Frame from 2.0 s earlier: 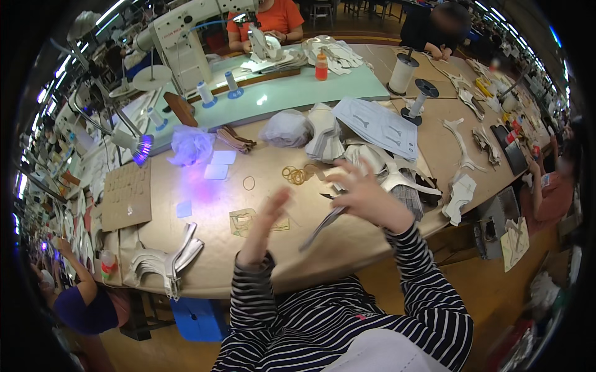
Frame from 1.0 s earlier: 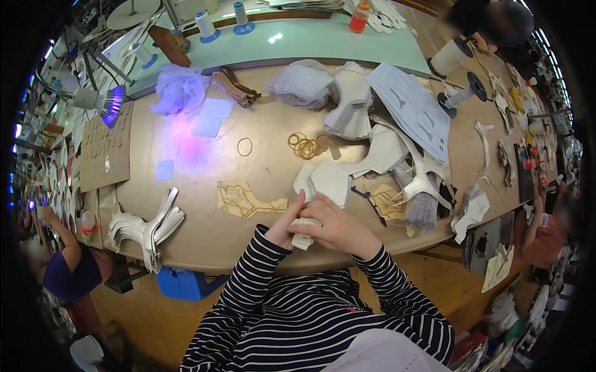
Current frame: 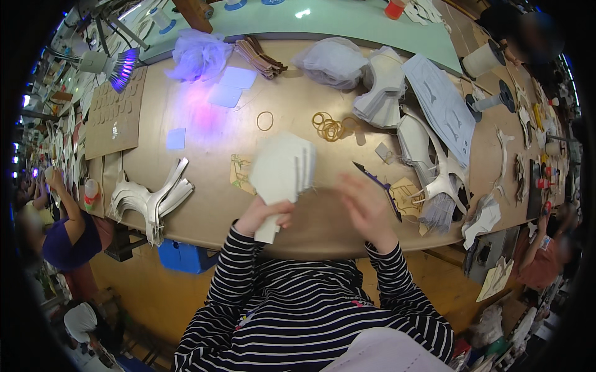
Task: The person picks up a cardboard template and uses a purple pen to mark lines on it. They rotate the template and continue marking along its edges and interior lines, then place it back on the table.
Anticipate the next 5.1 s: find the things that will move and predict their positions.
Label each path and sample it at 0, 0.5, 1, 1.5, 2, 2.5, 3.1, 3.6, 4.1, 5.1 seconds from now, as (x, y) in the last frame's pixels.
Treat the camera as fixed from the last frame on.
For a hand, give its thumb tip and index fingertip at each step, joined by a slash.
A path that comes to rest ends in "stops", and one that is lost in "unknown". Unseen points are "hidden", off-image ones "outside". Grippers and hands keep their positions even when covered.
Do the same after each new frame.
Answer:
slotted tan cardboard template: (406, 197) (396, 193) (395, 202) (282, 207) (262, 208) (275, 207) (275, 207) (275, 207) (272, 206) (242, 196)
purple pen: (378, 184) (399, 181) (401, 192) (300, 184) (346, 188) (338, 159) (321, 173) (321, 173) (321, 173) (375, 191)
stack of white fabric pieces: (282, 175) (199, 175) (200, 178) (200, 178) (200, 178) (202, 176) (273, 165) (421, 141) (413, 143) (396, 151)
left hand: (285, 203)/(292, 195) (198, 197)/(196, 188) (155, 220)/(152, 208) (274, 218)/(274, 202) (239, 215)/(232, 200) (208, 199)/(188, 191) (270, 201)/(255, 179) (269, 199)/(258, 176) (256, 201)/(240, 178) (244, 201)/(239, 185)
right hand: (345, 200)/(339, 183) (395, 190)/(399, 181) (395, 205)/(404, 182) (296, 192)/(291, 179) (335, 161)/(336, 147) (336, 170)/(335, 148) (308, 185)/(337, 146) (428, 139)/(448, 135) (413, 153)/(437, 142) (366, 182)/(369, 165)

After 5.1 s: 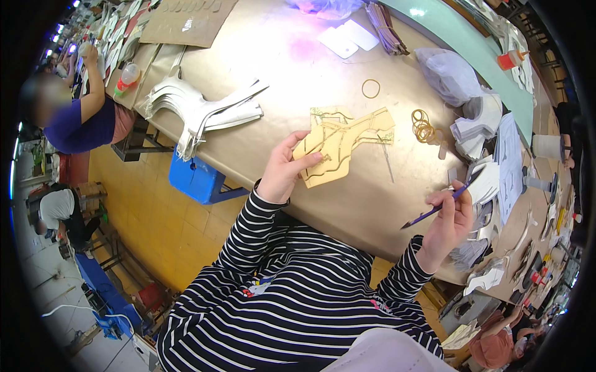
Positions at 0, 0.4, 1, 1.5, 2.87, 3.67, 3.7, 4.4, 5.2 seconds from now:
slotted tan cardboard template: (333, 149) (331, 152) (335, 153) (337, 149) (345, 139) (329, 132) (329, 132) (332, 128) (331, 125)
purple pen: (438, 206) (445, 220) (404, 214) (404, 209) (384, 218) (330, 215) (329, 215) (330, 219) (324, 219)
left hand: (320, 154)/(319, 135) (318, 156)/(317, 135) (317, 156)/(316, 139) (315, 151)/(307, 127) (323, 157)/(319, 136) (306, 162)/(301, 163) (305, 162)/(300, 164) (310, 157)/(301, 161) (308, 156)/(303, 159)
right hand: (446, 195)/(453, 182) (468, 215)/(449, 202) (454, 190)/(436, 178) (454, 186)/(442, 177) (389, 190)/(385, 166) (322, 174)/(316, 184) (320, 173)/(315, 183) (316, 170)/(310, 177) (318, 164)/(313, 170)

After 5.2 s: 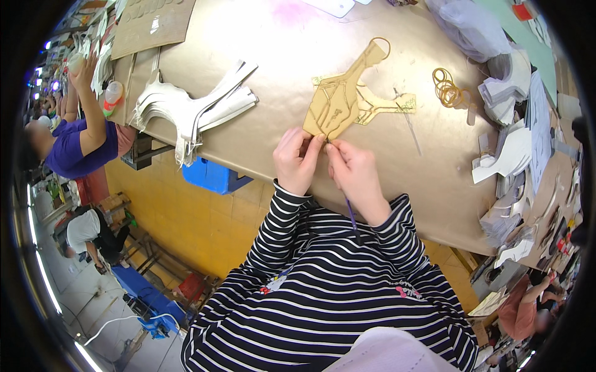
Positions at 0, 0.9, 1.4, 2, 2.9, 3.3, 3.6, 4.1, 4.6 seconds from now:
slotted tan cardboard template: (339, 100) (391, 111) (404, 129) (401, 128) (419, 118) (412, 121) (416, 127) (442, 204) (439, 200)
purple pen: (347, 200) (389, 221) (399, 231) (390, 233) (415, 216) (406, 215) (399, 208) hidden hidden
left hand: (319, 136)/(314, 140) (357, 174)/(356, 159) (354, 182)/(356, 170) (352, 171)/(358, 158) (372, 169)/(382, 159) (373, 176)/(385, 157) (366, 161)/(377, 167) (381, 181)/(381, 207) (370, 180)/(389, 203)
right hand: (331, 144)/(327, 151) (374, 184)/(357, 187) (373, 191)/(356, 196) (370, 182)/(356, 184) (396, 177)/(383, 181) (392, 183)/(381, 186) (384, 176)/(373, 170) (373, 213)/(366, 202) (371, 216)/(365, 212)

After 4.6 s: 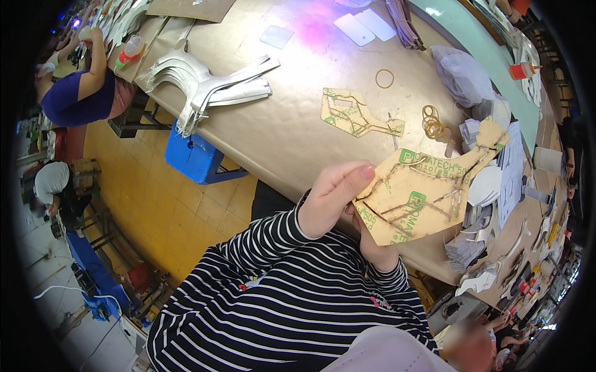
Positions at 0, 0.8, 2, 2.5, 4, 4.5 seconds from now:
slotted tan cardboard template: (421, 193) (423, 203) (420, 201) (418, 221) (413, 218) (410, 218)
left hand: (366, 166)/(376, 194) (372, 173)/(381, 197) (368, 175)/(375, 198) (373, 185)/(367, 210) (369, 192)/(358, 207) (366, 186)/(360, 210)
right hand: (354, 212)/(349, 208) (364, 215)/(362, 204) (358, 230)/(362, 199) unknown

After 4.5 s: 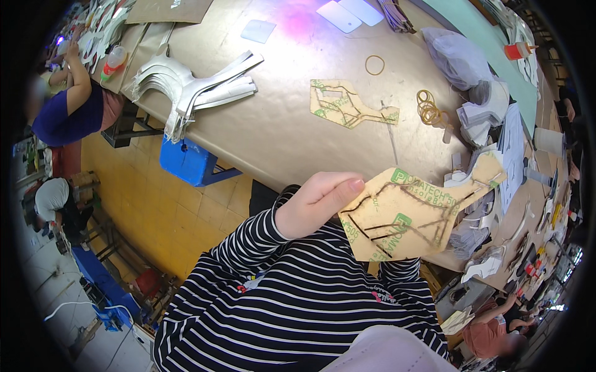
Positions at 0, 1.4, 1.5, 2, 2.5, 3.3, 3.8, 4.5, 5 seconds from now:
slotted tan cardboard template: (408, 214) (405, 200) (405, 196) (412, 217) (386, 203) (372, 132) (377, 144) (368, 141) (364, 130)
purple pen: hidden hidden hidden hidden hidden (372, 213) (361, 207) (389, 250) (339, 159)
left hand: (359, 182)/(355, 207) (351, 181)/(368, 187) (350, 179)/(367, 183) (360, 186)/(371, 198) (348, 174)/(344, 200) (341, 143)/(348, 172) (337, 152)/(350, 171) (323, 146)/(348, 168) (322, 142)/(342, 160)
right hand: (413, 204)/(390, 177) (382, 193)/(367, 180) (375, 191)/(361, 181) (394, 194)/(379, 191) (424, 157)/(407, 163) (356, 171)/(347, 193) (350, 176)/(339, 196) (343, 174)/(335, 194) (341, 167)/(337, 172)

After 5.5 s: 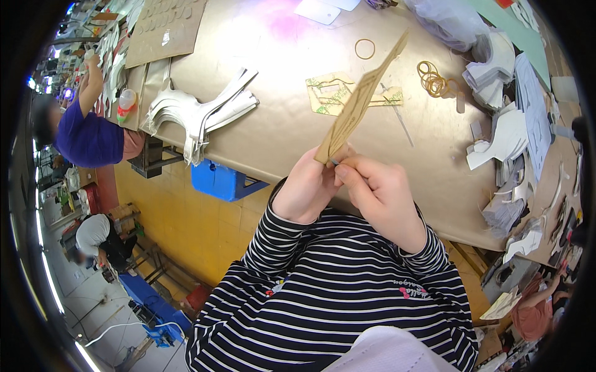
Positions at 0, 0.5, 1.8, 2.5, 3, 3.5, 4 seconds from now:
slotted tan cardboard template: (356, 107) (350, 111) (332, 100) (423, 141) (422, 141) (430, 157) (419, 135)
purple pen: (335, 163) (331, 164) (323, 157) (349, 198) (368, 228) (373, 218) (379, 208)
left hand: (335, 138)/(342, 161) (331, 143)/(343, 156) (326, 136)/(335, 147) (348, 145)/(376, 169) (352, 147)/(375, 173) (362, 147)/(390, 170) (354, 142)/(376, 170)
right hand: (344, 173)/(341, 180) (338, 173)/(337, 176) (329, 170)/(325, 168) (367, 197)/(365, 176) (380, 183)/(368, 179) (382, 198)/(379, 189) (374, 189)/(368, 178)

